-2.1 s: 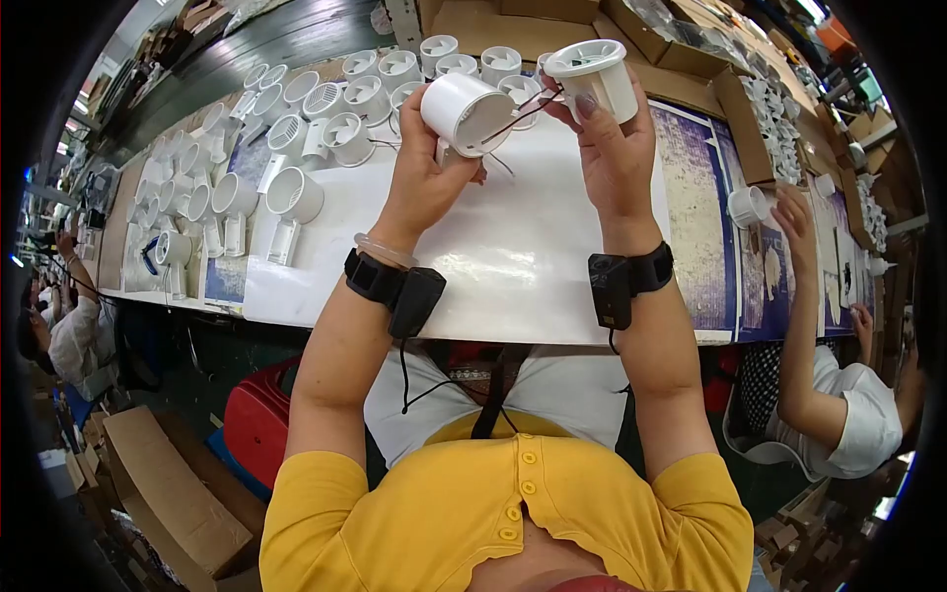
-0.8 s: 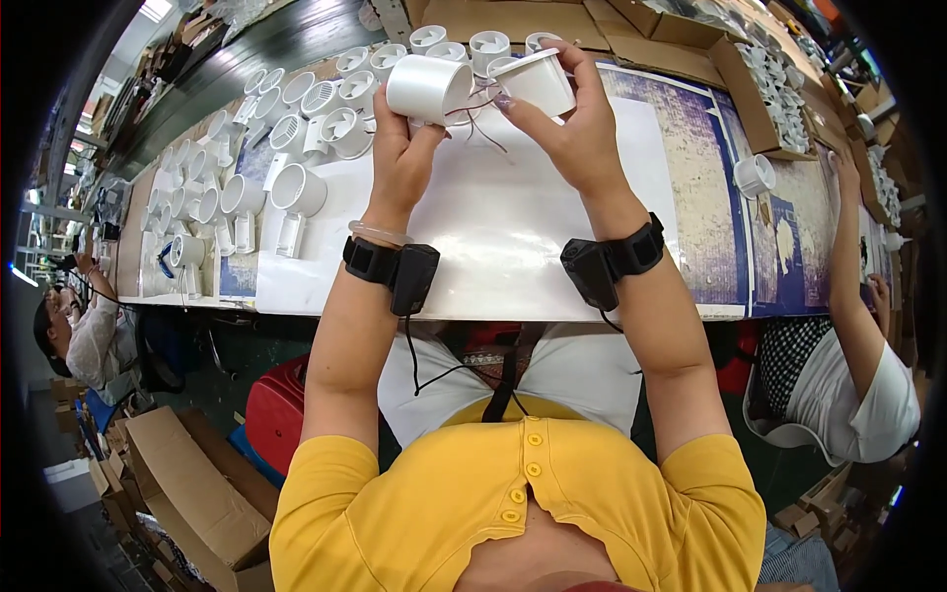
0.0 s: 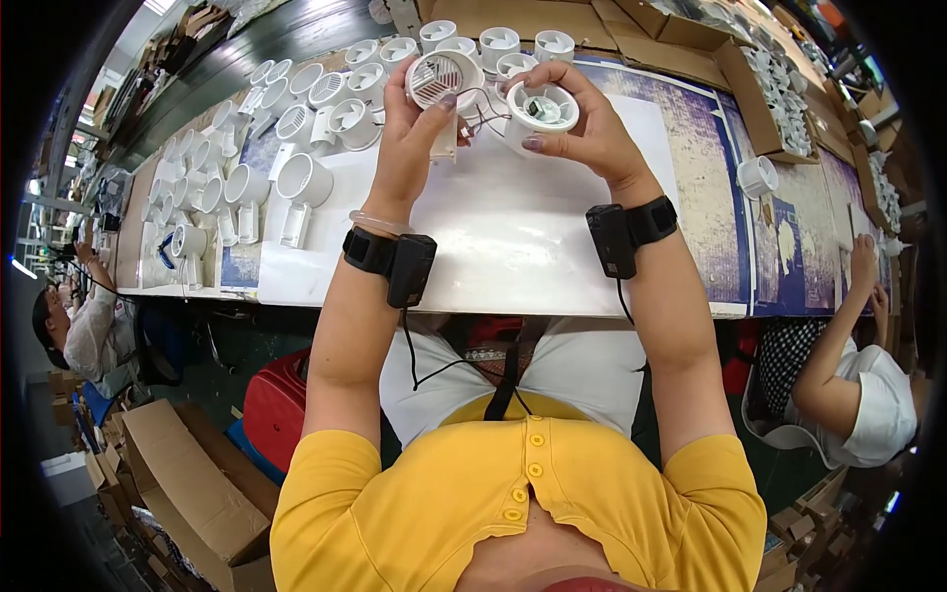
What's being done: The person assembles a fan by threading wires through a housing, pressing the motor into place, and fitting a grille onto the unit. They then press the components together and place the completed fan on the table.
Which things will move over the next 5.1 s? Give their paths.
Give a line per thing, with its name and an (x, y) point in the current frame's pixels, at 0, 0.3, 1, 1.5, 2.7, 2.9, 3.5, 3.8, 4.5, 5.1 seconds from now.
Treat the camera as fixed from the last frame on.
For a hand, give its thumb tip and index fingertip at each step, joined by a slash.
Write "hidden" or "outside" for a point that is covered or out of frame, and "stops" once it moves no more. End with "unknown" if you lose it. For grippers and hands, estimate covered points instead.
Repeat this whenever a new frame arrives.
white fan housing with handle: (444, 84) (468, 94) (464, 99) (475, 100) (476, 94) (473, 93) (482, 101) (480, 104) (489, 109) (495, 109)
white fan motor insert with wires: (542, 112) (530, 141) (525, 165) stops
left hand: (448, 110)/(424, 63) (478, 123)/(444, 67) (468, 135)/(442, 66) (468, 124)/(460, 70) (467, 125)/(459, 74) (467, 125)/(456, 70) (470, 130)/(460, 73) (470, 135)/(461, 75) (475, 138)/(470, 79) (481, 134)/(476, 84)
right hand: (526, 148)/(520, 80) (529, 176)/(512, 123) (508, 124)/(501, 114) (514, 122)/(503, 109) (502, 129)/(495, 119) (506, 124)/(500, 111) (498, 126)/(491, 115) (498, 127)/(494, 119) (504, 133)/(500, 123) (509, 142)/(504, 129)

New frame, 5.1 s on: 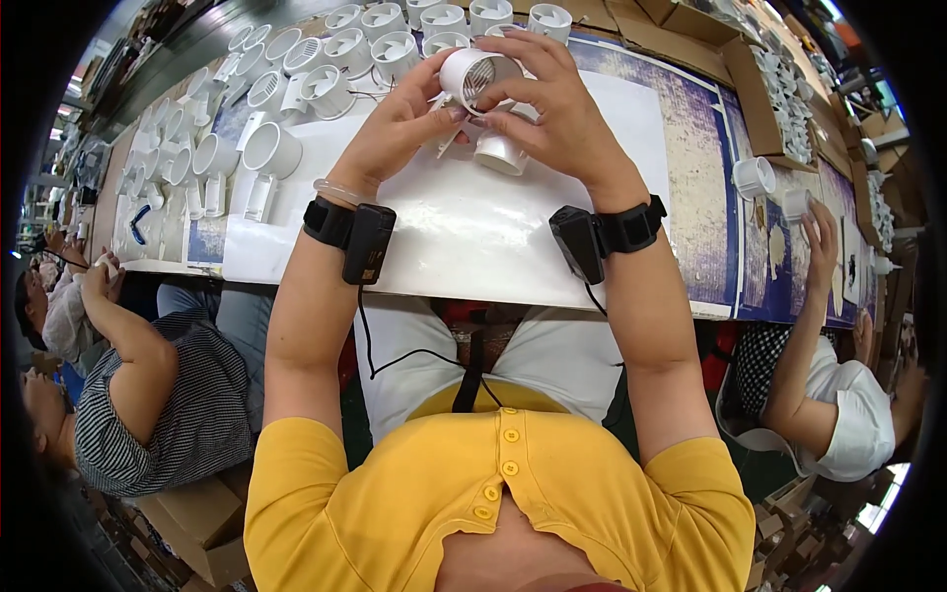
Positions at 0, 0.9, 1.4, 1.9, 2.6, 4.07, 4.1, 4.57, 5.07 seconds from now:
white fan housing with handle: (479, 80) (483, 81) (475, 78) (473, 78) (463, 59) (495, 120) (494, 120) (499, 126) (508, 127)
white fan motor insert with wires: (503, 148) (503, 148) (503, 148) (503, 148) (492, 125) (513, 81) (511, 81) (494, 84) (499, 85)
left hand: (462, 106)/(461, 53) (466, 111)/(468, 58) (458, 105)/(460, 56) (455, 104)/(459, 56) (437, 91)/(436, 32) (481, 126)/(469, 113) (480, 126)/(469, 113) (477, 137)/(476, 132) (479, 137)/(476, 133)
right hand: (491, 116)/(487, 102) (486, 108)/(480, 98) (486, 114)/(478, 97) (485, 115)/(479, 95) (493, 93)/(489, 83) (502, 97)/(495, 47) (502, 97)/(495, 46) (493, 107)/(474, 71) (503, 99)/(481, 68)

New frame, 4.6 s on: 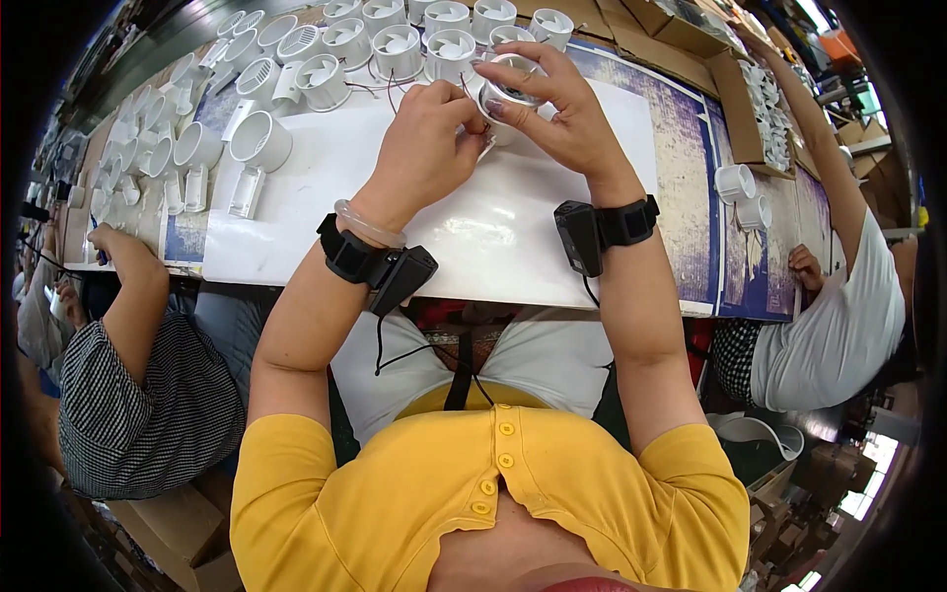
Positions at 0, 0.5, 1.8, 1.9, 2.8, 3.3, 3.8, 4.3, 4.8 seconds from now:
white fan housing with handle: (499, 127) (507, 129) (507, 126) (506, 125) (487, 130) (485, 134) (463, 116) stops
white fan motor insert with wires: (512, 86) (518, 87) (516, 95) (515, 94) (501, 91) (480, 83) (462, 77) (473, 79) (477, 80)
left hand: (476, 137)/(475, 132) (478, 137)/(475, 132) (484, 138)/(478, 133) (483, 140)/(477, 136) (453, 69)/(503, 80) (460, 71)/(489, 73) (462, 71)/(467, 56) stops
right hand: (497, 108)/(482, 71) (509, 100)/(489, 68) (504, 106)/(483, 61) (504, 109)/(483, 64) (506, 97)/(469, 69) (494, 91)/(454, 72) (509, 95)/(493, 64) (505, 111)/(496, 94) (508, 121)/(503, 123)

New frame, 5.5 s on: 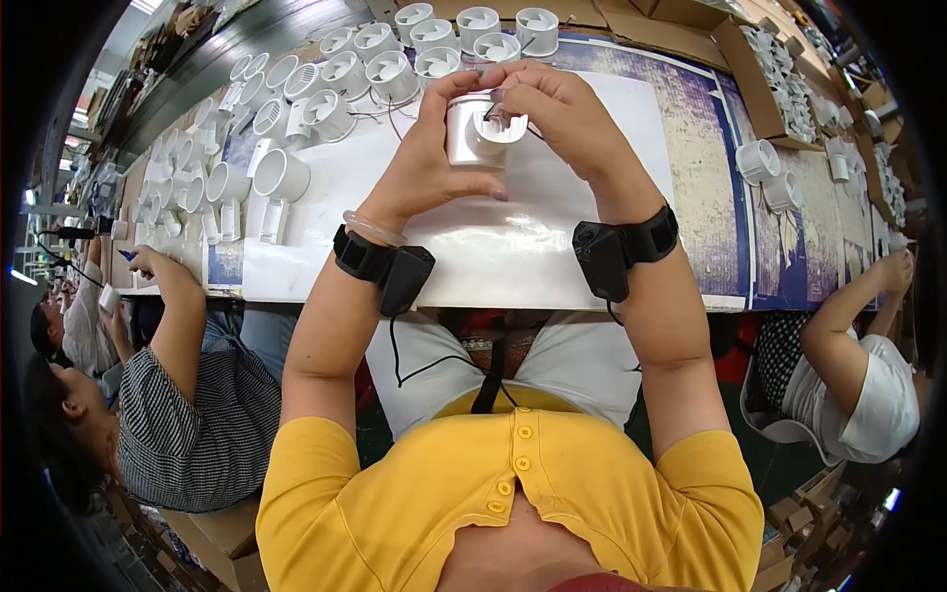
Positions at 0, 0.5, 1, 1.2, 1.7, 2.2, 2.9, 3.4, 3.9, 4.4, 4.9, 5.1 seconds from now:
left hand: (501, 158)/(482, 81) (503, 168)/(482, 94) (496, 167)/(479, 97) (493, 160)/(471, 93) (494, 161)/(482, 94) (510, 168)/(491, 93) (517, 173)/(457, 66) (516, 171)/(460, 66) (514, 170)/(464, 68) (496, 153)/(475, 87) (505, 168)/(491, 100) (503, 164)/(493, 98)
right hand: (504, 98)/(493, 112) (510, 94)/(490, 100) (502, 94)/(478, 87) (510, 91)/(506, 95) (497, 112)/(496, 114) (512, 62)/(489, 74) (481, 92)/(458, 94) (480, 96)/(457, 101) (476, 91)/(455, 96) (489, 107)/(503, 133) (500, 91)/(509, 119) (497, 84)/(505, 114)

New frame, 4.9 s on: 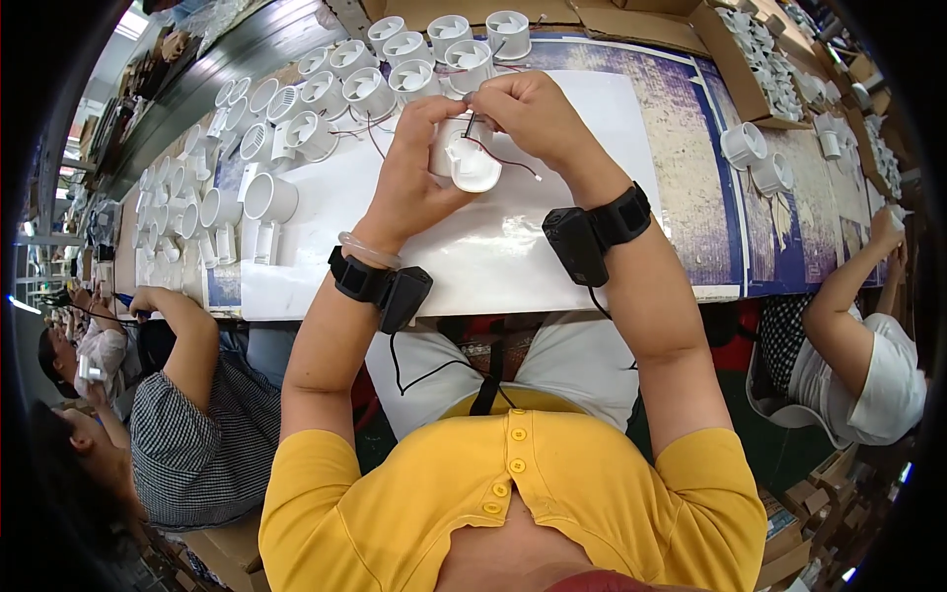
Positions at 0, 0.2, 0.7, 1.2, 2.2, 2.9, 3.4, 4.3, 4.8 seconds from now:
white fan housing with handle: (463, 147) (459, 144) (440, 137) (463, 154) (452, 148) (460, 145) (473, 153) stops
left hand: (483, 174)/(462, 109) (481, 171)/(463, 107) (460, 153)/(449, 105) (482, 177)/(466, 108) (482, 179)/(451, 113) (504, 169)/(456, 95) (504, 176)/(469, 109) (516, 181)/(474, 115) (514, 178)/(468, 106)
right hand: (471, 99)/(482, 126) (468, 93)/(478, 121) (467, 128)/(504, 159) (483, 80)/(506, 111) (492, 64)/(491, 94) (452, 113)/(430, 105) (450, 115)/(428, 112) (484, 61)/(466, 82) (489, 55)/(464, 67)

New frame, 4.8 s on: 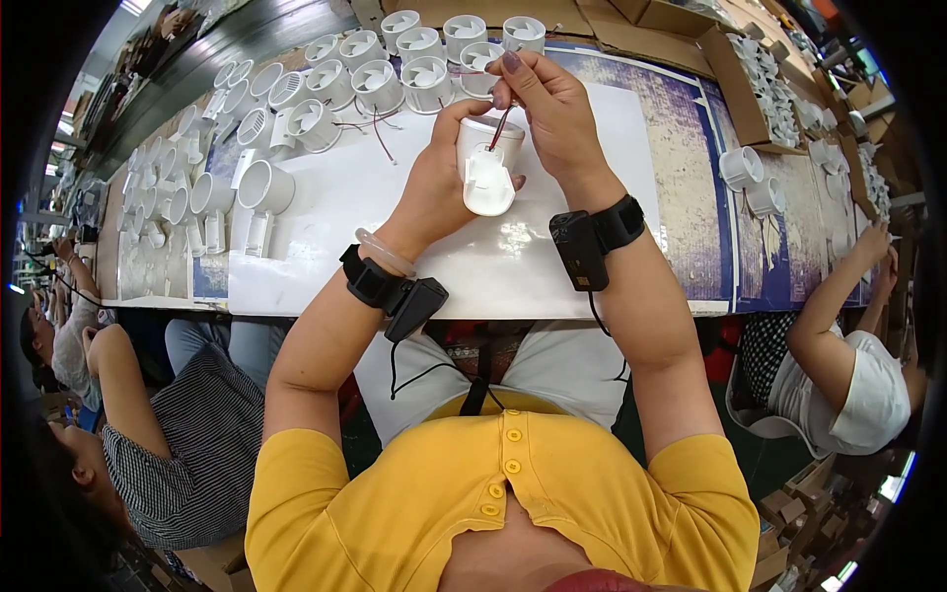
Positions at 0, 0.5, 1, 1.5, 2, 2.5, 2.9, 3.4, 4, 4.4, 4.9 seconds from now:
white fan housing with handle: (488, 155) (466, 136) (483, 103) (496, 109) (503, 107) (502, 120) (514, 99) (499, 104) (479, 118) (473, 126) (495, 121)
white fan motor insert with wires: hidden (468, 106) hidden hidden hidden hidden (507, 68) (493, 74) (472, 84) (465, 93) (495, 87)
left hand: (522, 185)/(483, 109) (508, 161)/(459, 96) (525, 115)/(465, 62) (528, 117)/(481, 71) (474, 91)/(474, 64) (461, 95)/(474, 79) (515, 112)/(491, 70) (526, 136)/(485, 65) (458, 108)/(451, 72) (467, 110)/(458, 83) (450, 95)/(462, 77)
right hand: (513, 60)/(484, 70) (518, 56)/(480, 65) (525, 66)/(502, 62) (546, 62)/(513, 70) (550, 59)/(521, 60) (548, 71)/(505, 72) (575, 64)/(533, 57) (558, 70)/(528, 50) (530, 71)/(481, 66) (511, 83)/(481, 80) (552, 73)/(496, 82)

